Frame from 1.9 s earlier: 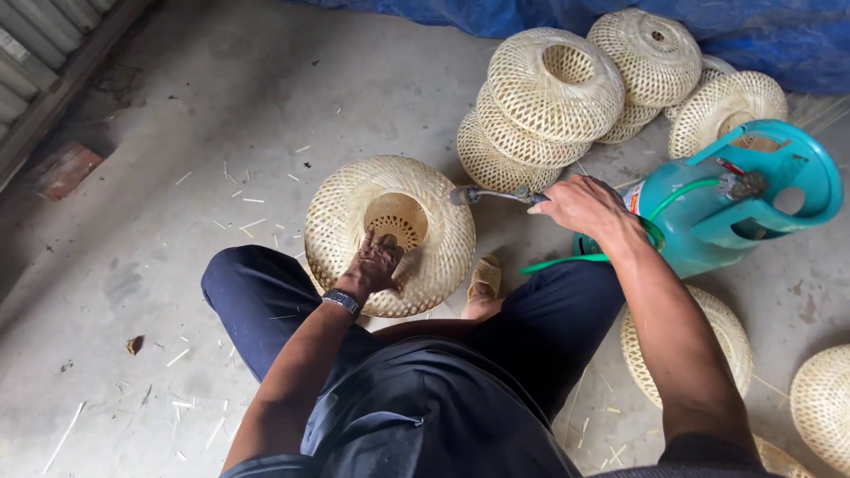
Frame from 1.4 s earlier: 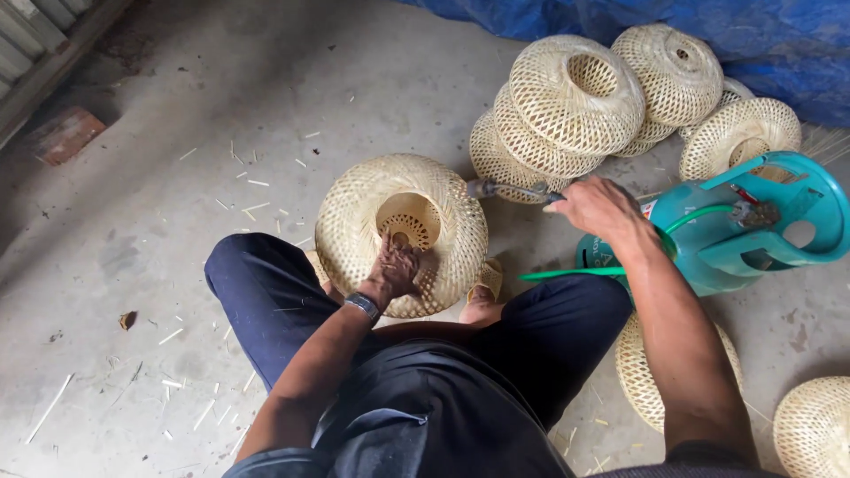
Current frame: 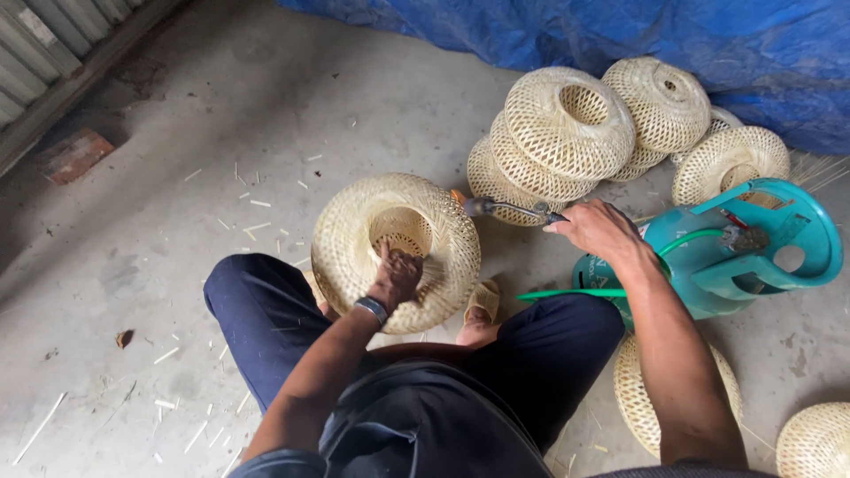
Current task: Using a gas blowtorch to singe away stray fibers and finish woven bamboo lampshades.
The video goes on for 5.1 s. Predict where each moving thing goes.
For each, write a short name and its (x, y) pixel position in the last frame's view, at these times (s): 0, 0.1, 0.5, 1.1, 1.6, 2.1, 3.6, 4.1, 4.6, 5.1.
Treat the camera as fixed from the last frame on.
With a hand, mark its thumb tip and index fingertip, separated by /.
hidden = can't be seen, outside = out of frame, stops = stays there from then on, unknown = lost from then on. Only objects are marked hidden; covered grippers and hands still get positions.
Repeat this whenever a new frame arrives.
gas blowtorch with green hose: (526, 211) (515, 215) (516, 216) (509, 216) (515, 219) (528, 212) (542, 271) (540, 251) (531, 237) (521, 226)
left hand: (427, 300)/(415, 255) (419, 301)/(407, 253) (410, 303)/(404, 251) (439, 297)/(417, 252) (427, 300)/(411, 250) (431, 298)/(416, 257) (386, 194)/(394, 206) (423, 261)/(399, 265) (411, 306)/(404, 254) (424, 299)/(411, 243)
right hand: (548, 224)/(555, 211) (546, 229)/(554, 222) (543, 227)/(550, 220) (537, 229)/(547, 224) (540, 231)/(548, 222) (546, 229)/(557, 224) (575, 283)/(591, 281) (566, 265)/(581, 265) (561, 256)/(575, 253) (553, 239)/(565, 236)

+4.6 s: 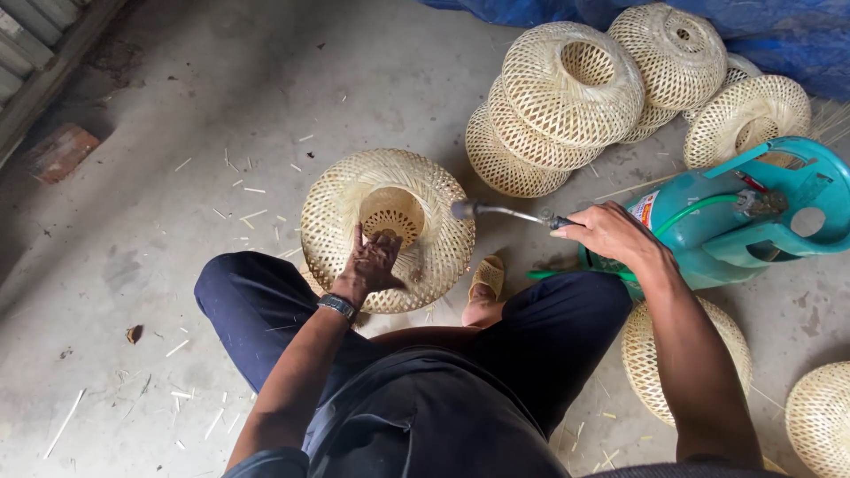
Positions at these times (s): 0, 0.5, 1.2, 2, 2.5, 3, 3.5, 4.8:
gas blowtorch with green hose: (526, 216) (514, 206) (508, 182) (426, 128) (430, 107) (407, 184) (418, 235) (418, 243)
left hand: (407, 292)/(397, 239) (420, 284)/(404, 228) (425, 292)/(410, 234) (419, 280)/(413, 244) (416, 273)/(422, 245) (415, 267)/(419, 243) (399, 270)/(379, 229) (407, 284)/(393, 235)
right hand: (557, 234)/(573, 230) (547, 218)/(561, 214) (535, 196)/(551, 195) (446, 139)/(474, 132) (453, 119)/(486, 112) (434, 193)/(460, 190) (444, 260)/(449, 252) (446, 273)/(452, 254)

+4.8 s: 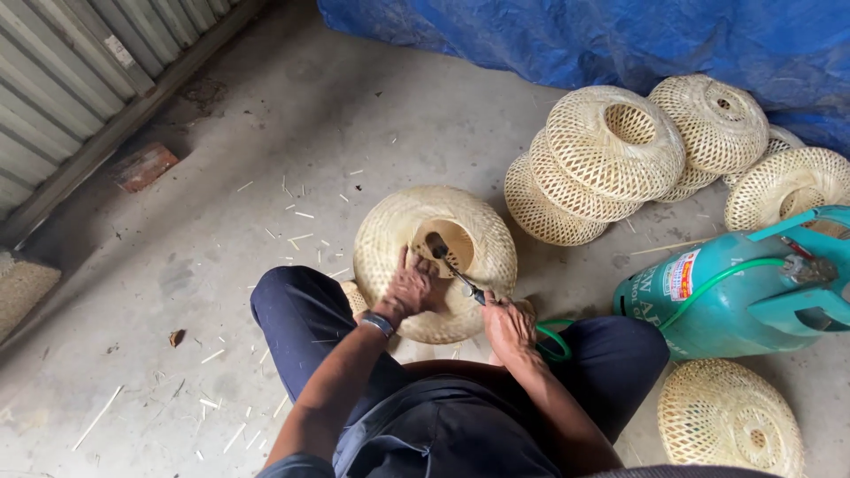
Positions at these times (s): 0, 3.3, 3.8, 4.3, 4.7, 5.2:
gas blowtorch with green hose: (460, 275) (456, 266) (438, 262) (469, 258) (464, 264) (469, 259)
right hand: (485, 307)/(492, 289) (468, 289)/(472, 280) (468, 286)/(468, 285) (489, 286)/(489, 282) (491, 285)/(491, 280) (490, 287)/(494, 276)

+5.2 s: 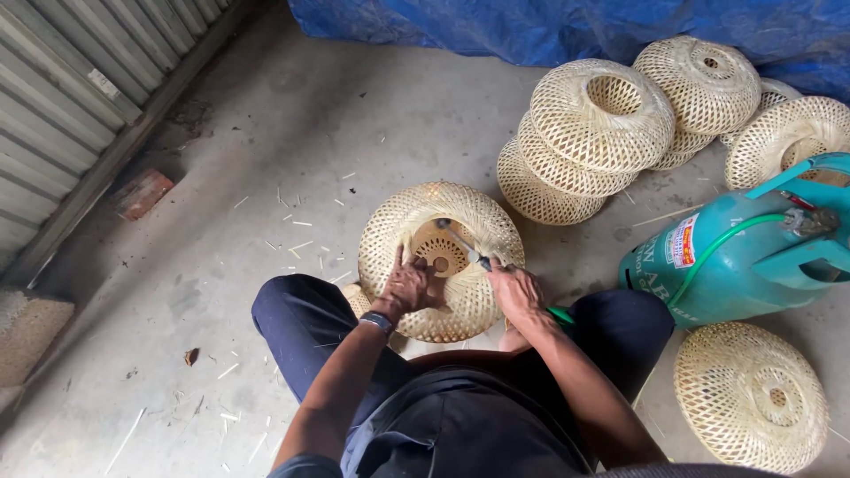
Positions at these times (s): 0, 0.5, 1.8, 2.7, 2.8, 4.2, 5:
woven bamboo lampshade: (441, 260) (420, 235) (436, 156) (448, 180) (465, 185) (438, 164) (325, 111)
gas blowtorch with green hose: (467, 248) (481, 232) (499, 208) (488, 246) (486, 235) (494, 204) (550, 223)
left hand: (449, 304)/(436, 262) (461, 284)/(462, 260) (436, 241)/(458, 224) (438, 252)/(464, 238) (441, 260)/(465, 246) (425, 254)/(456, 236) (359, 183)/(327, 141)
right hand: (492, 273)/(496, 262) (502, 261)/(511, 248) (530, 232)/(533, 226) (521, 254)/(529, 257) (518, 251)/(520, 252) (533, 238)/(525, 223) (591, 284)/(579, 273)

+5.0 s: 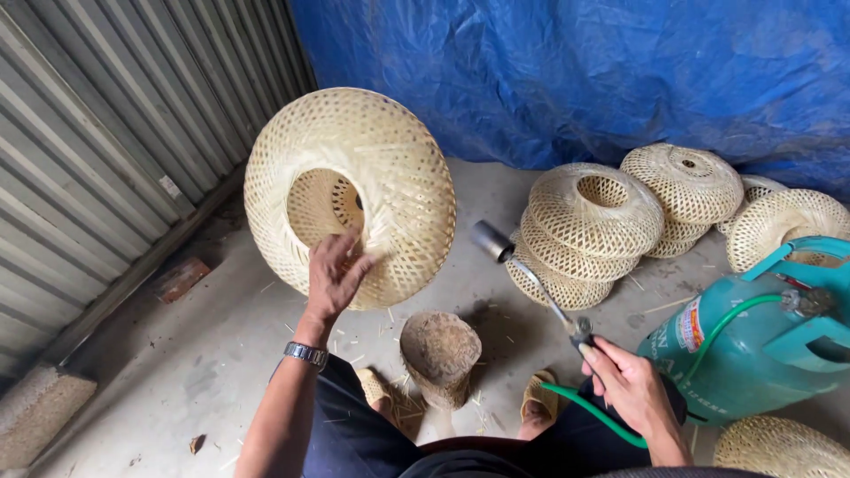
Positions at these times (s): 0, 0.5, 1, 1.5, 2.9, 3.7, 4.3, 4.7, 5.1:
woven bamboo lampshade: (351, 197) (366, 235) (361, 203) (355, 190) (358, 200) (361, 219) (371, 220) (373, 226) (352, 211)
gas blowtorch with green hose: (547, 295) (507, 337) (523, 299) (549, 269) (517, 306) (513, 312) (510, 309) (514, 312) (511, 324)
left hand: (374, 255)/(350, 220) (317, 228)/(334, 221) (309, 207)/(334, 186) (302, 203)/(328, 183) (308, 209)/(329, 207) (314, 221)/(337, 223) (322, 223)/(347, 225) (313, 221)/(347, 222) (294, 228)/(323, 211)
right hand: (590, 355)/(580, 344) (558, 379)/(560, 373) (568, 358)/(564, 352) (588, 336)/(592, 325) (563, 358)/(564, 346) (563, 355)/(563, 343) (557, 360)/(559, 348) stops

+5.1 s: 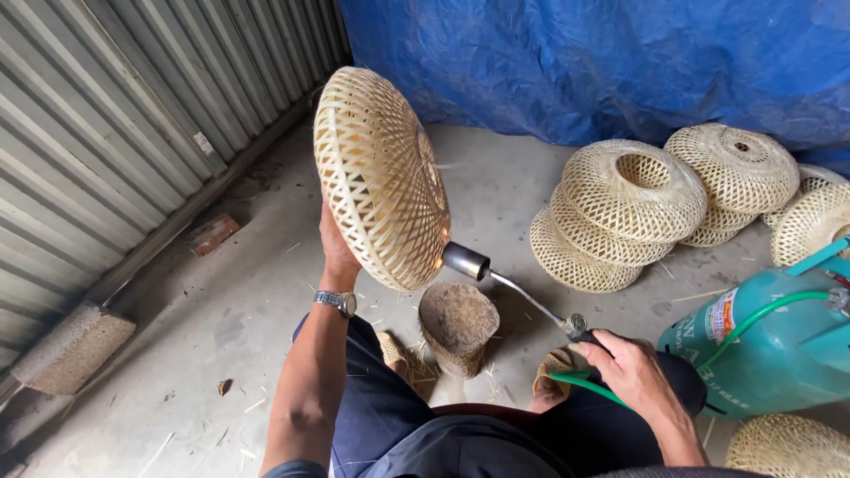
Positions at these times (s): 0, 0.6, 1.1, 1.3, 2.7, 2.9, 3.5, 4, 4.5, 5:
woven bamboo lampshade: (382, 179) (400, 194) (395, 189) (386, 191) (388, 180) (370, 166) (355, 170) (358, 165) (343, 161) (363, 182)
gas blowtorch with green hose: (537, 304) (542, 294) (533, 309) (535, 308) (571, 285) (630, 236) (661, 182) (601, 246) (560, 269) (544, 269)
left hand: (325, 194)/(353, 178) (332, 185)/(367, 201) (325, 180)/(374, 183) (328, 192)/(357, 185) (344, 188)/(363, 181) (313, 188)/(334, 166) (282, 201)/(296, 176) (299, 201)/(311, 179) (299, 198)/(317, 174) (301, 204)/(344, 189)
right hand: (584, 345)/(584, 337) (587, 348)/(584, 341) (582, 346)/(584, 344) (577, 343)/(582, 342) (610, 341)/(604, 338) (664, 327)/(655, 332) (737, 315)/(722, 331) (653, 319)/(650, 315) (609, 333)/(615, 313) (588, 325)/(592, 315)

